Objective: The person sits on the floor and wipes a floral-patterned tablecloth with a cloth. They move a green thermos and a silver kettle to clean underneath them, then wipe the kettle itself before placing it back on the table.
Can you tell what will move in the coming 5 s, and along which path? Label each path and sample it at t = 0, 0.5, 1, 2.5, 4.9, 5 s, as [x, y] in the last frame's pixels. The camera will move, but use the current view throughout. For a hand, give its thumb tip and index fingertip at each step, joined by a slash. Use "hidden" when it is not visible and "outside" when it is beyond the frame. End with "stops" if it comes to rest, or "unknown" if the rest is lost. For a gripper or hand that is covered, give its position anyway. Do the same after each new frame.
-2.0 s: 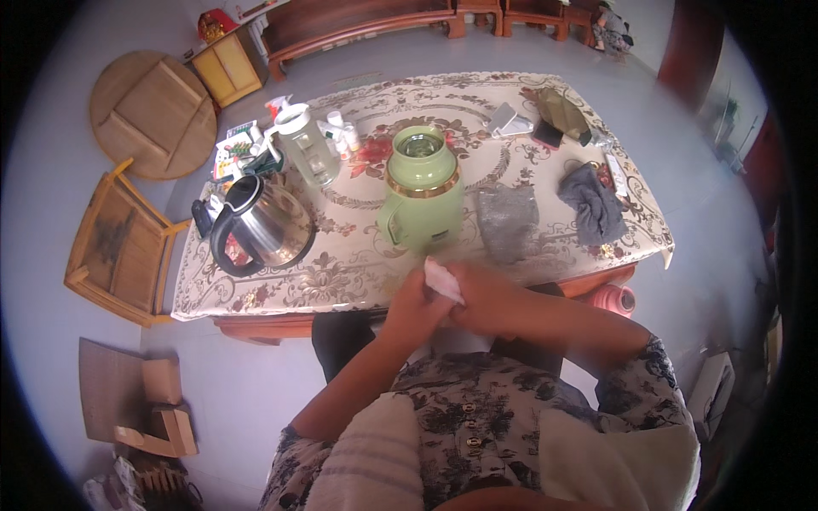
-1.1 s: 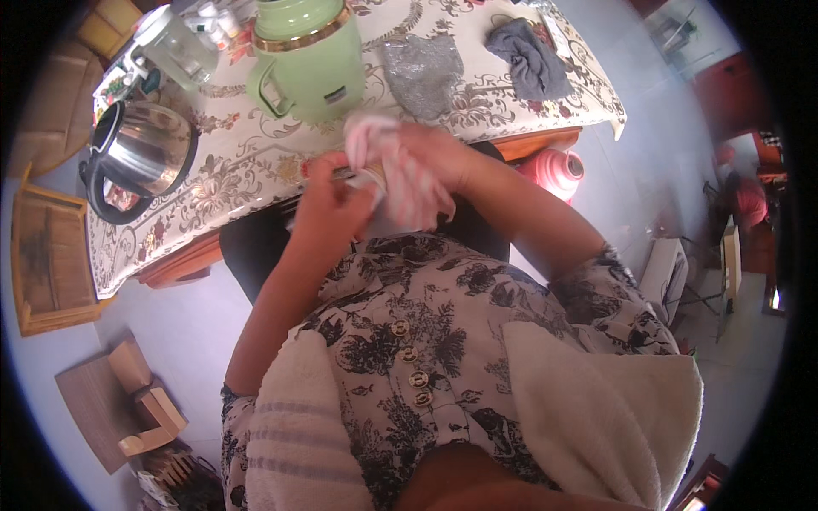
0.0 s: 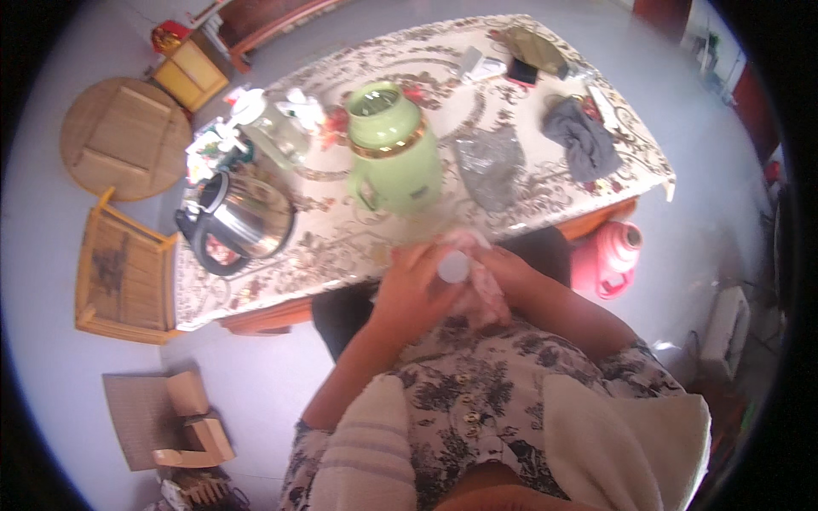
pink and white striped cloth: [478, 271] [466, 282] [467, 278] [487, 288] [485, 244] [487, 246]
white thermos stopper: [454, 266] [448, 291] [452, 292] hidden [456, 262] [454, 262]
left hand: [458, 282]/[455, 245] [459, 308]/[452, 276] [460, 309]/[456, 272] [471, 313]/[478, 272] [455, 290]/[449, 261] [454, 280]/[443, 247]
right hand: [468, 238]/[451, 261] [455, 291]/[440, 288] [465, 291]/[451, 287] [482, 291]/[465, 287] [484, 265]/[467, 248] [482, 239]/[467, 226]

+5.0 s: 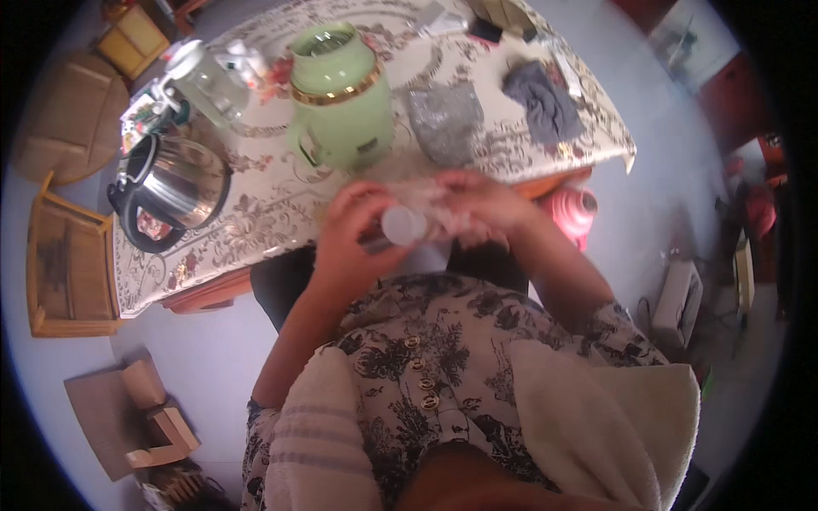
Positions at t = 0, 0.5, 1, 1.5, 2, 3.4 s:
pink and white striped cloth: [438, 208] [403, 197] [416, 219] [417, 190] [352, 218] [373, 193]
white thermos stopper: [404, 224] [366, 209] [395, 242] [330, 209] hidden hidden
left hand: [404, 242]/[394, 207] [384, 223]/[356, 191] [405, 257]/[395, 230] [316, 197]/[350, 219] [342, 209]/[370, 219] [352, 196]/[347, 194]
right hand: [434, 200]/[418, 187] [402, 206]/[394, 174] [412, 199]/[396, 197] [418, 169]/[397, 175] [355, 235]/[348, 198] [366, 165]/[360, 190]

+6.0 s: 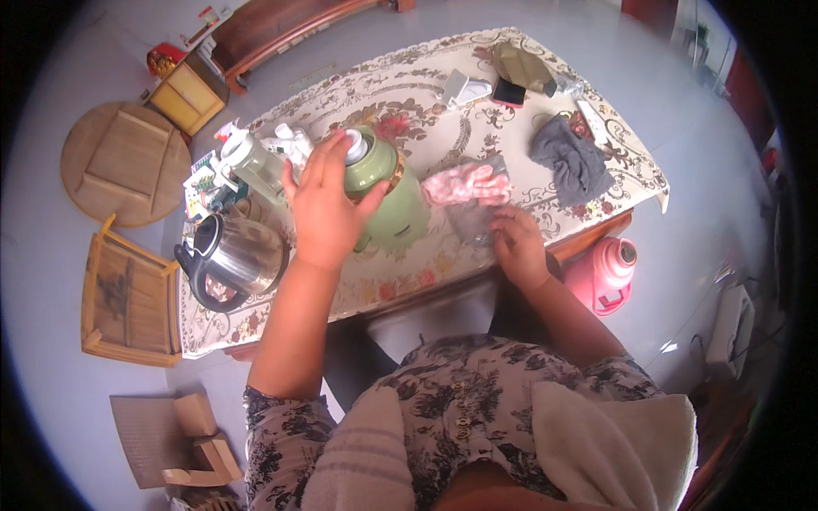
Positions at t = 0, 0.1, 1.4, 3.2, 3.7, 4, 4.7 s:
pink and white striped cloth: [465, 184] [465, 184] [465, 184] [421, 224] [406, 177] [488, 161] [396, 194]
white thermos stopper: [354, 146] [350, 146] [344, 51] stops
green thermos: [382, 194] [382, 194] [367, 94] stops
left hand: [372, 180]/[346, 139] [380, 186]/[343, 136] [342, 89]/[355, 93] outside outside outside/[164, 445] [294, 365]/[289, 363]
right hand: [501, 235]/[496, 225] [504, 234]/[499, 220] [535, 340]/[533, 317] [418, 239]/[414, 213] [418, 185]/[413, 168] [501, 182]/[485, 161] [409, 201]/[396, 196]

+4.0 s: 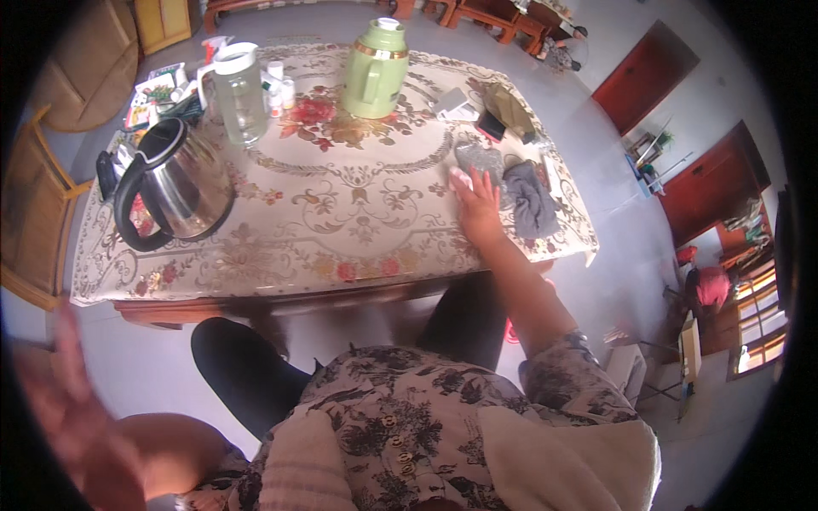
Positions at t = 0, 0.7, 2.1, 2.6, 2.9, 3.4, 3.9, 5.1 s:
pink and white striped cloth: [461, 180] [366, 178] [380, 150] [253, 216] [484, 202] [286, 262] [567, 266] [381, 339]
right hand: [464, 202]/[456, 179] [374, 190]/[361, 181] [380, 162]/[368, 150] [264, 230]/[251, 218] [470, 218]/[474, 191] [280, 283]/[268, 267] [581, 260]/[571, 239] [415, 309]/[415, 302]

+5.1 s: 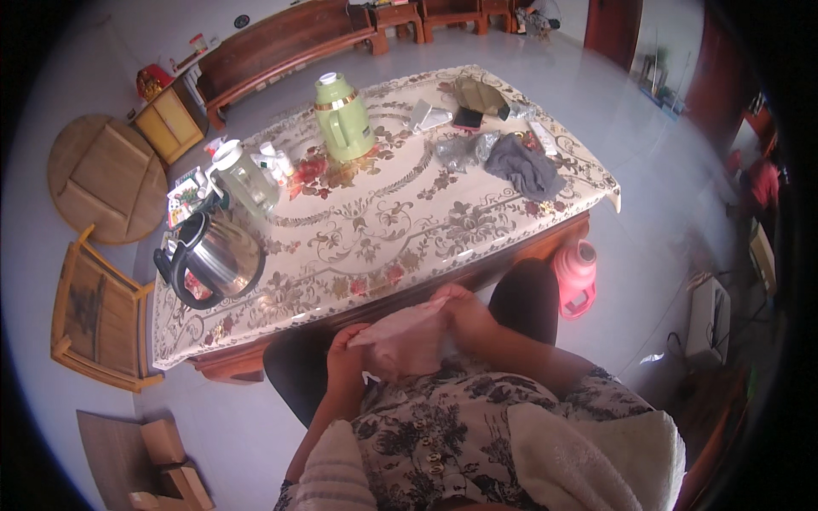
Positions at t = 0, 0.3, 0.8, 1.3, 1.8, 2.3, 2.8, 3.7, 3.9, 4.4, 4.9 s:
pink and white striped cloth: [405, 339] [396, 337] [387, 308] [417, 306] [427, 309] [386, 345] [385, 332] [417, 323] [422, 315] [431, 222] [344, 180]
left hand: [366, 338]/[365, 325] [349, 339]/[348, 326] [337, 344]/[326, 309] [336, 318]/[339, 313] [355, 328]/[354, 321] [310, 324]/[317, 313] [309, 327]/[325, 325] [418, 346]/[409, 319] [434, 365]/[431, 322] [291, 355]/[285, 348] [289, 363]/[285, 359]
right hand: [437, 305]/[434, 299] [443, 296]/[438, 286] [458, 305]/[439, 277] [467, 271]/[449, 234] [479, 284]/[463, 270] [461, 332]/[450, 341] [439, 320]/[430, 288] [434, 301]/[404, 314] [429, 318]/[409, 303] [418, 232]/[418, 216] [345, 192]/[341, 189]

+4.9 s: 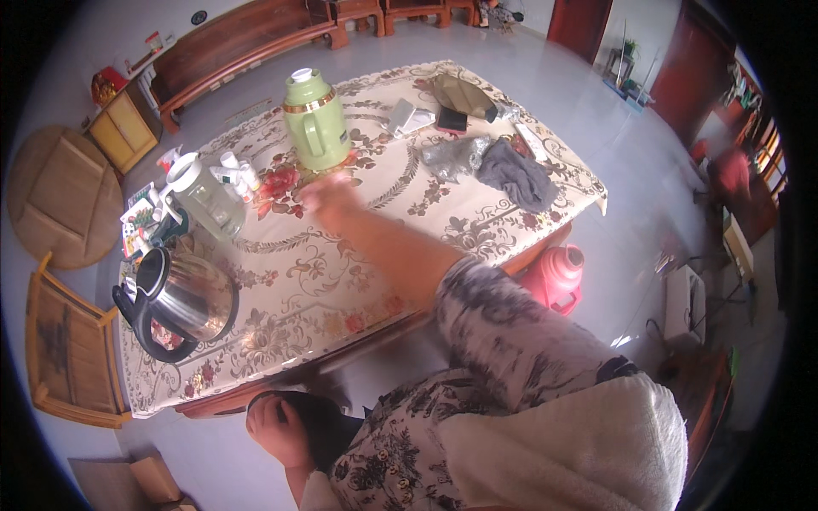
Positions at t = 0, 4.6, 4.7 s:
pink and white striped cloth: [322, 190] [410, 289] [443, 292]
left hand: [284, 404]/[279, 400] [291, 387]/[278, 383] [288, 386]/[276, 382]
right hand: [324, 204]/[318, 200] [405, 325]/[390, 308] [451, 291]/[433, 289]

